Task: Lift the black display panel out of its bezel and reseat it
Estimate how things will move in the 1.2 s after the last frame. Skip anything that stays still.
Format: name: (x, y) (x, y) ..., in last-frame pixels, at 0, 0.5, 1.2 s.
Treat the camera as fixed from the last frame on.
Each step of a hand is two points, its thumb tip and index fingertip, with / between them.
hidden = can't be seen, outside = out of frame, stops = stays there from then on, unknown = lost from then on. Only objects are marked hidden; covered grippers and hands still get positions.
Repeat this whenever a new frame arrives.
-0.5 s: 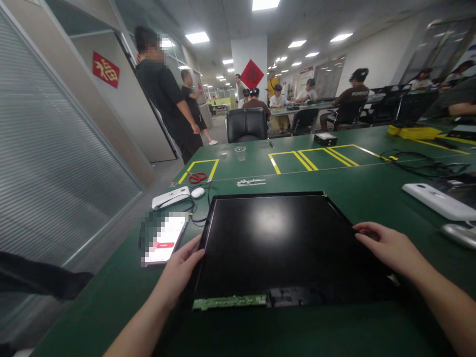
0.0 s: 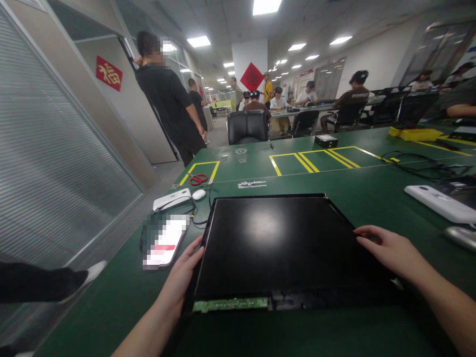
left hand: (208, 248)/(204, 236) (212, 250)/(207, 235) (213, 253)/(214, 234)

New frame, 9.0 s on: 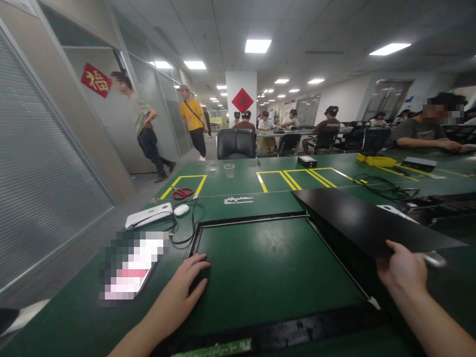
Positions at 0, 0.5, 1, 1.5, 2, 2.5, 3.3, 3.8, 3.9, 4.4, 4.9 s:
black display panel: (368, 220) (350, 210) (280, 237) (260, 248) (252, 258) (256, 261) (262, 265) stops
left hand: (201, 277)/(210, 269) (202, 270)/(204, 257) (177, 251)/(188, 243) (174, 260)/(180, 240) (175, 278)/(175, 254) (180, 283)/(179, 258) (190, 280)/(186, 263) (193, 269)/(189, 262) (191, 268)/(188, 261) (199, 270)/(191, 261) (196, 272)/(192, 259)

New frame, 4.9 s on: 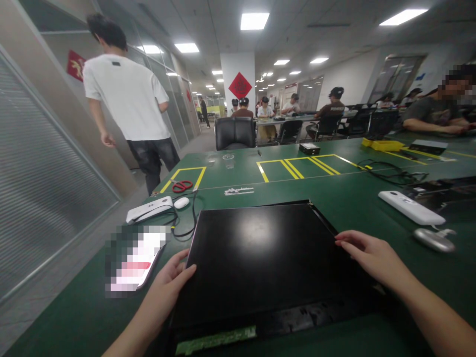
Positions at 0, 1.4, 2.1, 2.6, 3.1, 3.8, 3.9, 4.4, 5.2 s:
left hand: (198, 264)/(195, 251) (202, 265)/(198, 254) (203, 265)/(197, 248) (198, 264)/(195, 250) (199, 271)/(198, 259) (197, 271)/(199, 254) (199, 277)/(202, 256) (196, 325)/(219, 305) (190, 328)/(212, 323)

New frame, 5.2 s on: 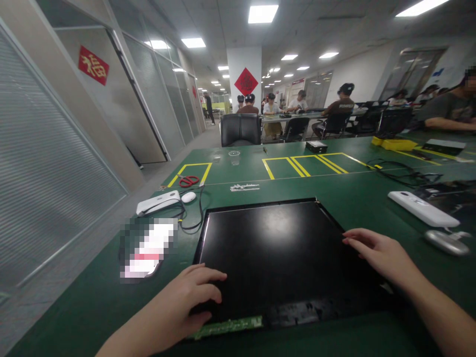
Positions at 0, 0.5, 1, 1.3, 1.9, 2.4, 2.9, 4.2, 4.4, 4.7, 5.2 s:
left hand: (198, 315)/(219, 312) (199, 313)/(221, 312) (204, 290)/(218, 282) (196, 267)/(202, 257) (189, 272)/(201, 254) (189, 272)/(201, 252) (190, 272)/(202, 251) (197, 251)/(200, 238) (200, 253)/(196, 236) stops
right hand: (345, 238)/(343, 238) (346, 239)/(343, 238) (348, 237)/(344, 237) (352, 239)/(346, 236) (355, 247)/(340, 238) (357, 246)/(339, 238) stops

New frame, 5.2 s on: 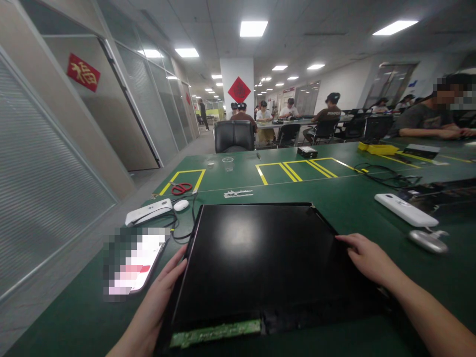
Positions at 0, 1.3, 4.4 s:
black display panel: (268, 258) (261, 260) (375, 210)
left hand: (193, 261)/(187, 245) (193, 258)/(198, 248) (204, 289)/(213, 268)
right hand: (349, 247)/(333, 240) (349, 248)/(331, 240) (394, 228)/(417, 234)

